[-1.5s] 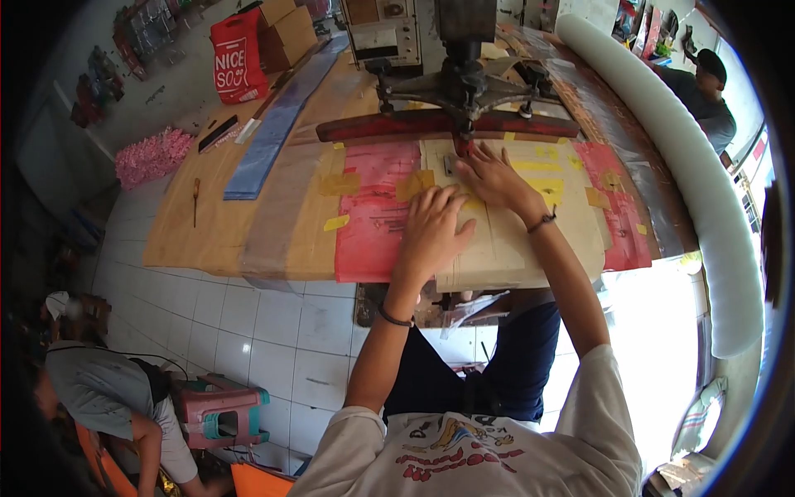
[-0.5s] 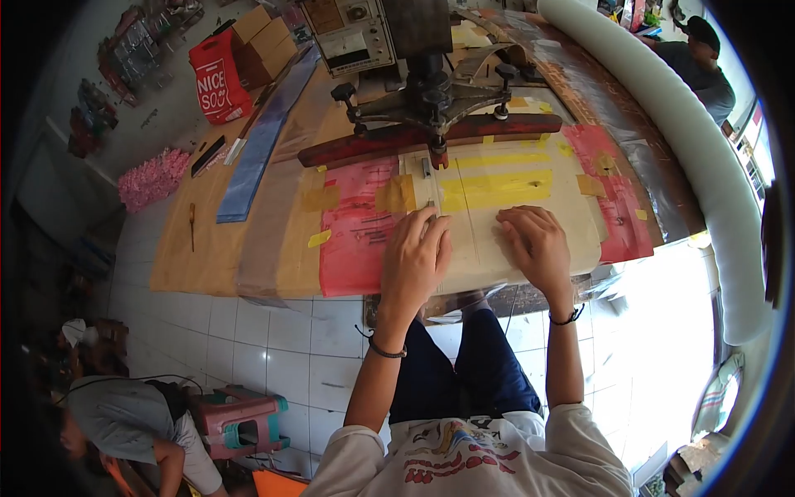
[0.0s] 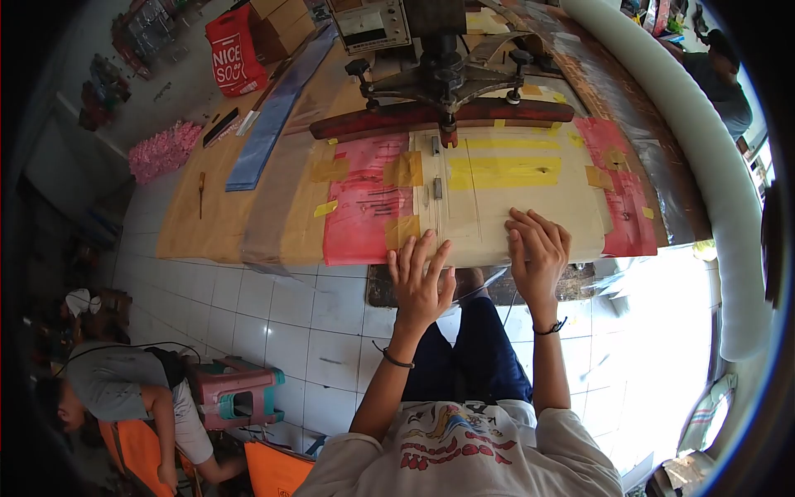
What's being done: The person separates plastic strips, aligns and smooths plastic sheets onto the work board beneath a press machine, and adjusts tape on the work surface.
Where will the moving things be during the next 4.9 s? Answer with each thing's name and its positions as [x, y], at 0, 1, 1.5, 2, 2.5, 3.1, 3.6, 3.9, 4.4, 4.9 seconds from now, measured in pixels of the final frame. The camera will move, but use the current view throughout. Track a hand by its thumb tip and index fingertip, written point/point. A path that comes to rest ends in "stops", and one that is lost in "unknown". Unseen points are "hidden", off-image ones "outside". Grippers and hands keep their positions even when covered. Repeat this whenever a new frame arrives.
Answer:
clear plastic strip: [478, 242] [481, 245] [480, 244] [489, 223] [482, 198] [476, 196] [476, 186] [472, 186] [484, 196] [478, 198]
left hand: [452, 270]/[446, 241] [449, 270]/[451, 243] [450, 272]/[451, 246] [479, 222]/[473, 192] [479, 224]/[469, 192] [476, 226]/[466, 196] [477, 228]/[471, 205] [477, 221]/[461, 181] stops

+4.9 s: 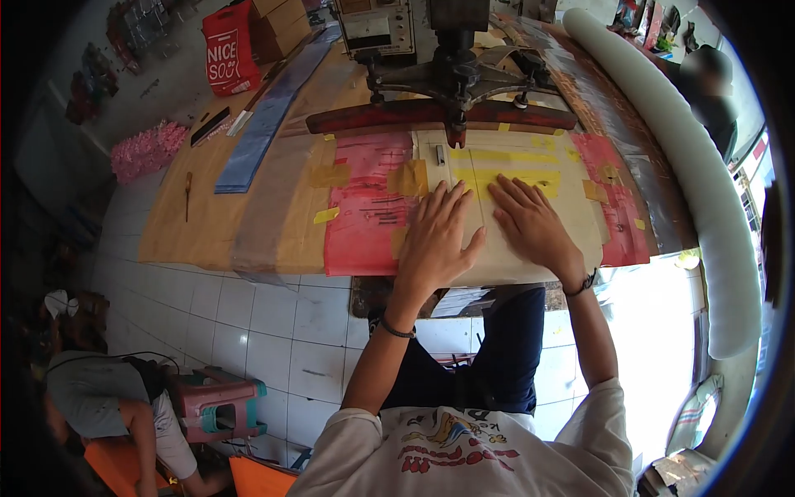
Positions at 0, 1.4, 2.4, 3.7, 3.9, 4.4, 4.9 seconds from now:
clear plastic strip: [484, 209] [475, 196] [484, 205] [479, 242] [480, 243] [481, 241] [491, 222]
left hand: [481, 230]/[465, 190] [481, 229]/[462, 194] [482, 227]/[462, 192] [460, 289]/[467, 265] [458, 289]/[464, 263] [454, 290]/[461, 262] [475, 230]/[478, 210]
right hand: [500, 213]/[495, 187] [451, 153]/[445, 140] [506, 230]/[502, 214] [509, 229]/[506, 219] stops

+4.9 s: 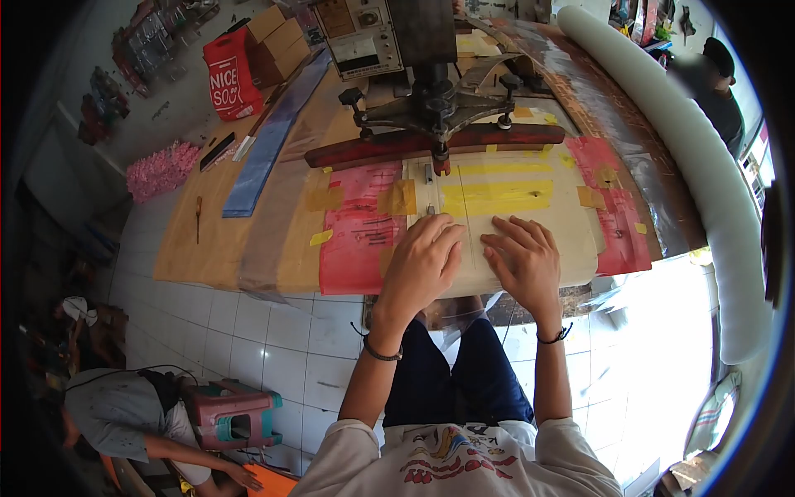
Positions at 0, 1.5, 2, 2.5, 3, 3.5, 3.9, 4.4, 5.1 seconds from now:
clear plastic strip: [475, 239] [473, 226] [465, 209] [461, 210] [460, 214] [457, 216] [462, 218] [460, 218] [451, 213]
left hand: [458, 248]/[460, 228] [465, 247]/[457, 224] [467, 246]/[446, 193] [446, 224]/[438, 194] [444, 226]/[435, 191] [438, 225]/[433, 199] [444, 224]/[443, 201] [440, 221]/[440, 219] [428, 216]/[431, 210]
right hand: [492, 250]/[491, 240] [494, 239]/[492, 225] [488, 219]/[490, 205] [482, 199]/[476, 180] [475, 204]/[466, 202] [474, 212]/[462, 204] [472, 242]/[457, 204] [475, 213]/[459, 203] [469, 213]/[458, 200]

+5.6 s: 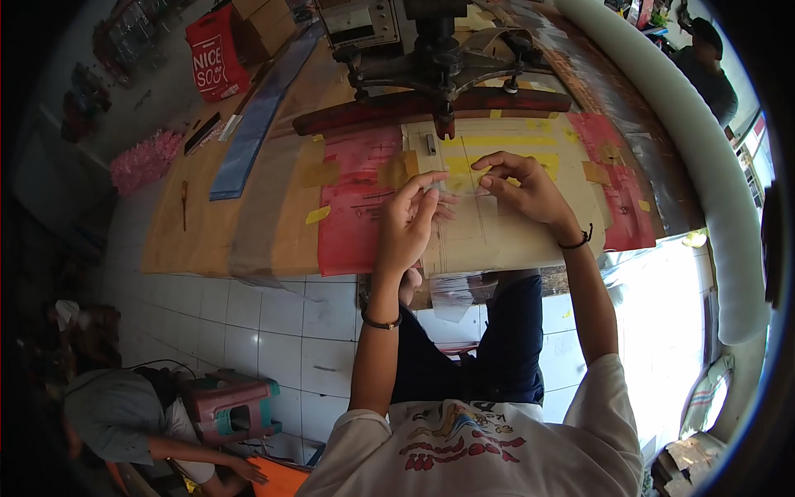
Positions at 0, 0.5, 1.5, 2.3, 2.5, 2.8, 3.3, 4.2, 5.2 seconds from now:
clear plastic strip: [460, 185] [455, 183] [687, 135] hidden [734, 297] [752, 259] [627, 151] [630, 144] [645, 138]
left hand: [435, 189]/[445, 174] [422, 192]/[433, 164] unknown
right hand: [483, 181]/[474, 168] [486, 177]/[477, 162] [690, 259]/[678, 237] unknown

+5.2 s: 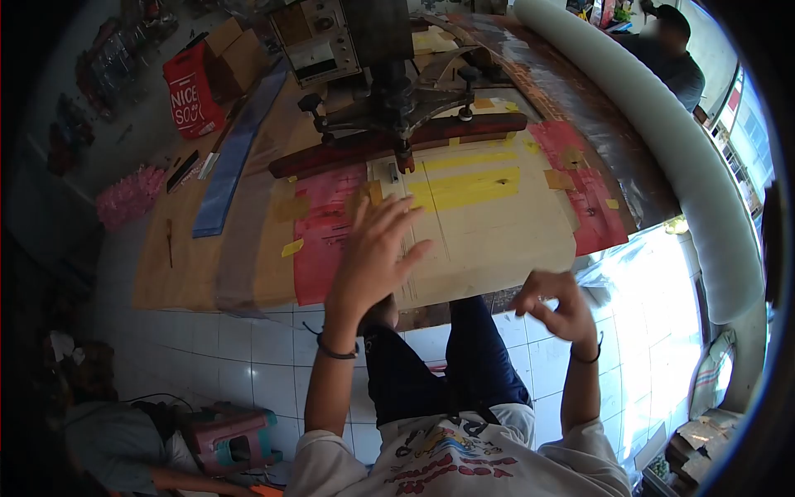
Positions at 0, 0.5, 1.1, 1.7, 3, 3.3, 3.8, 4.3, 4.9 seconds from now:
left hand: [428, 244]/[418, 209] [393, 249]/[368, 207] [397, 246]/[374, 206] [411, 259]/[383, 218] stops
right hand: [520, 306]/[513, 308] [503, 183]/[502, 157] [504, 177]/[500, 152] [517, 184]/[516, 159] [514, 174]/[513, 150] [515, 178]/[514, 153] unknown

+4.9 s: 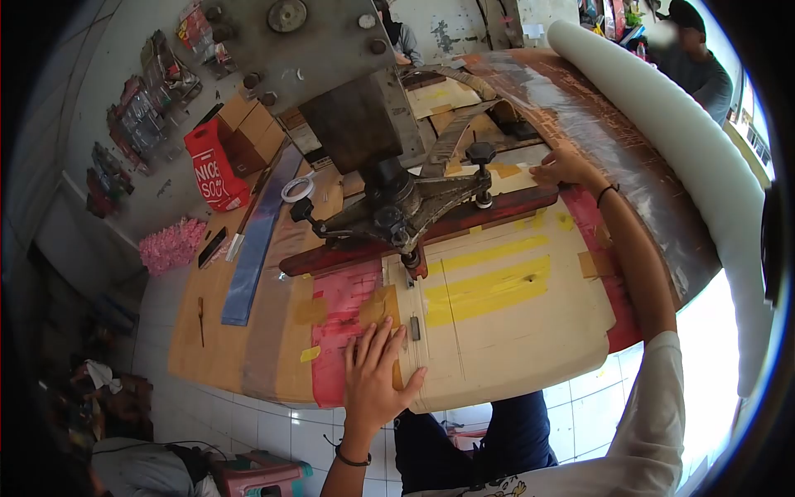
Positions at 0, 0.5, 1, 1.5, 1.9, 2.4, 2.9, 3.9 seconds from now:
right hand: [532, 170]/[544, 166] [536, 168]/[545, 150] [539, 155]/[539, 131] [543, 158]/[537, 137] [542, 158]/[536, 138] [542, 158]/[535, 138] [541, 158]/[534, 138] [541, 163]/[541, 144]

